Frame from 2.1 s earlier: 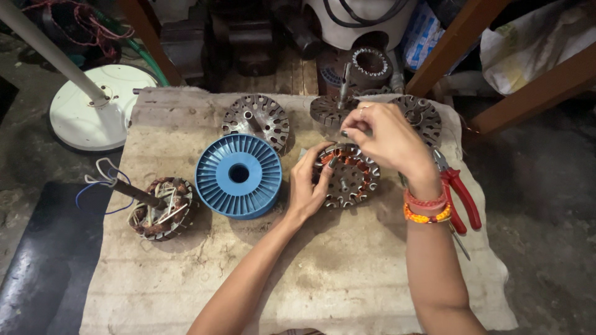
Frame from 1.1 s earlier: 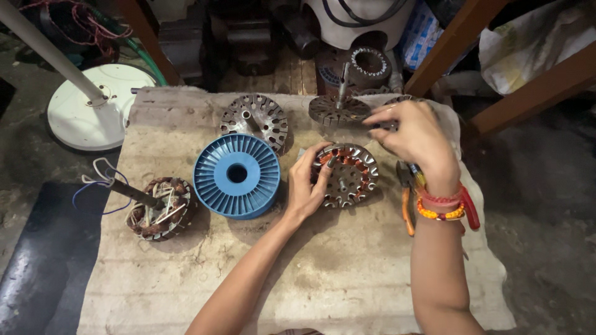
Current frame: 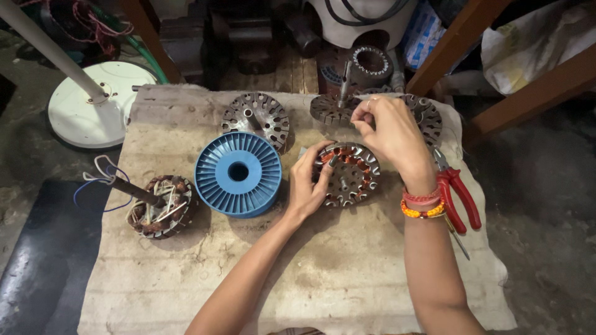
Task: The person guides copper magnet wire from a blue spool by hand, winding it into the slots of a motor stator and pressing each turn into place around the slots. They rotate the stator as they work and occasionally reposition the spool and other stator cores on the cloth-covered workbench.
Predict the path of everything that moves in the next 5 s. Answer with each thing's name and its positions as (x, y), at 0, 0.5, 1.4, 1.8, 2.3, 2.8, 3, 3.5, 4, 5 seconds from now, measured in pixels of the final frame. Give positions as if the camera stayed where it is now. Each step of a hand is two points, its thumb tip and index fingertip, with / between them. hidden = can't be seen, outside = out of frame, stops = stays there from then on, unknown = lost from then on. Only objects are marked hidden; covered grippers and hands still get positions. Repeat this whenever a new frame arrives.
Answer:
copper magnet wire: (353, 129) (336, 129) (388, 139) (393, 143) (360, 150) (357, 145) (357, 145) (356, 139) (336, 130) (371, 141)
right hand: (357, 123)/(356, 118) (344, 124)/(342, 117) (410, 136)/(404, 129) (418, 135)/(417, 113) (369, 152)/(364, 138) (365, 142)/(361, 136) (367, 142)/(361, 138) (368, 135)/(361, 131) (346, 124)/(343, 118) (389, 138)/(386, 138)

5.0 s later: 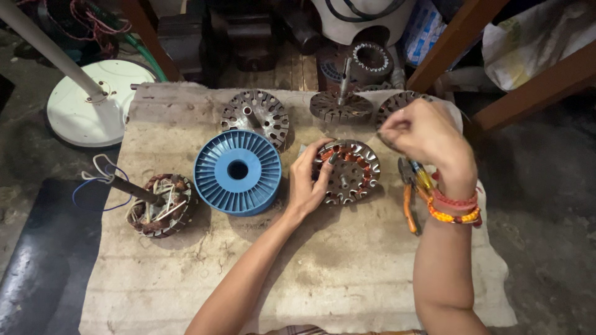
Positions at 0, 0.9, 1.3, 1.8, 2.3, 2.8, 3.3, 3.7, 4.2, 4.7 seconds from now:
copper magnet wire: (372, 138) (360, 142) (354, 132) (335, 133) (353, 138) (392, 136) (361, 138) (360, 142) (355, 130) (345, 131)
right hand: (390, 134)/(387, 134) (368, 142)/(363, 132) (361, 126)/(358, 121) (344, 126)/(341, 120) (364, 136)/(361, 131) (421, 126)/(415, 123) (367, 139)/(360, 122) (369, 141)/(362, 131) (362, 125)/(360, 118) (354, 126)/(352, 121)

